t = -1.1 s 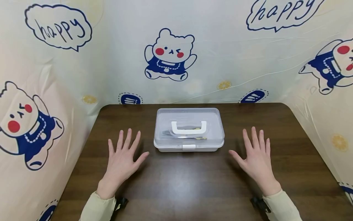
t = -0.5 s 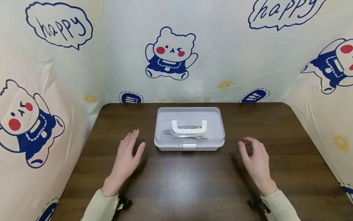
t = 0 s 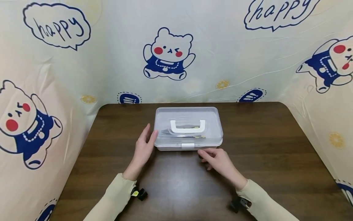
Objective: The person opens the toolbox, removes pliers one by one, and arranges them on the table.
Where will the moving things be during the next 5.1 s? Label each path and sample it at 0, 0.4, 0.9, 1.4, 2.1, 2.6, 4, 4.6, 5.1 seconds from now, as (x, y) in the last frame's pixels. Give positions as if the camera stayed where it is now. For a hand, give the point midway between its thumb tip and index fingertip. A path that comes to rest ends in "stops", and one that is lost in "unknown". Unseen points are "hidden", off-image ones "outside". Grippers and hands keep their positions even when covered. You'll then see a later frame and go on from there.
left hand: (148, 128) (151, 128) (152, 128) (152, 128) (151, 128) (151, 128) (153, 137) (152, 140) (150, 134)
right hand: (194, 153) (186, 149) (184, 149) (185, 153) (187, 153) (188, 160) (214, 136) (217, 141) (221, 132)

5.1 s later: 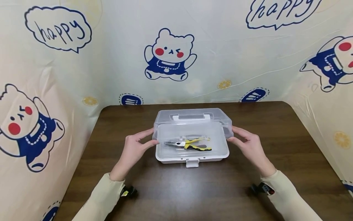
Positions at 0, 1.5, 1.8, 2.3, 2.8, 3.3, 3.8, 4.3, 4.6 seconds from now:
yellow and black needle-nose pliers: (189, 145) (189, 145) (189, 145) (189, 145) (189, 145) (189, 145) (189, 145) (189, 145) (189, 108)
left hand: (152, 136) (155, 117) (156, 120) (156, 121) (156, 122) (155, 124) (154, 141) (154, 146) (154, 147)
right hand: (224, 133) (221, 118) (217, 118) (215, 120) (215, 121) (217, 123) (222, 119) (205, 110) (193, 107)

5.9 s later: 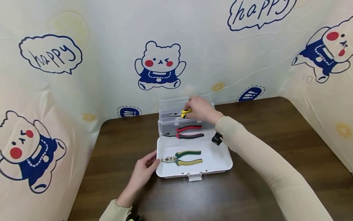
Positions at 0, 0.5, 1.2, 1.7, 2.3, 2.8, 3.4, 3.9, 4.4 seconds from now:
yellow and black needle-nose pliers: (186, 114) (190, 105) (234, 114) (266, 125) (290, 127) (292, 128) (291, 126) (292, 130) (292, 130)
right hand: (180, 114) (185, 108) (229, 116) (262, 126) (288, 129) (291, 129) (283, 123) (253, 119) (221, 123)

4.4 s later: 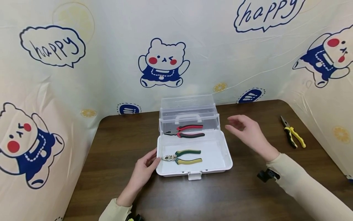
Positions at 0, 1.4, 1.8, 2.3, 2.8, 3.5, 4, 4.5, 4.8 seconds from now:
red and black pliers: (184, 131) (184, 132) (184, 132) (185, 132) (194, 128) (241, 124) (269, 125) (271, 130) (271, 129)
right hand: (223, 124) (183, 132) (180, 133) (179, 133) (190, 130) (238, 126) (264, 128) (267, 132) (268, 132)

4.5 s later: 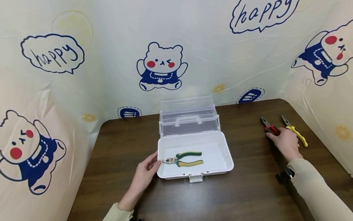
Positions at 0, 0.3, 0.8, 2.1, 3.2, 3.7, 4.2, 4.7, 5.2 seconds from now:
green and yellow pliers: (183, 160) (183, 160) (183, 160) (183, 160) (183, 160) (186, 161) (199, 153) (236, 138) (256, 134)
right hand: (268, 132) (269, 132) (269, 131) (196, 149) (180, 162) (185, 164) (197, 155) (232, 141) (253, 138)

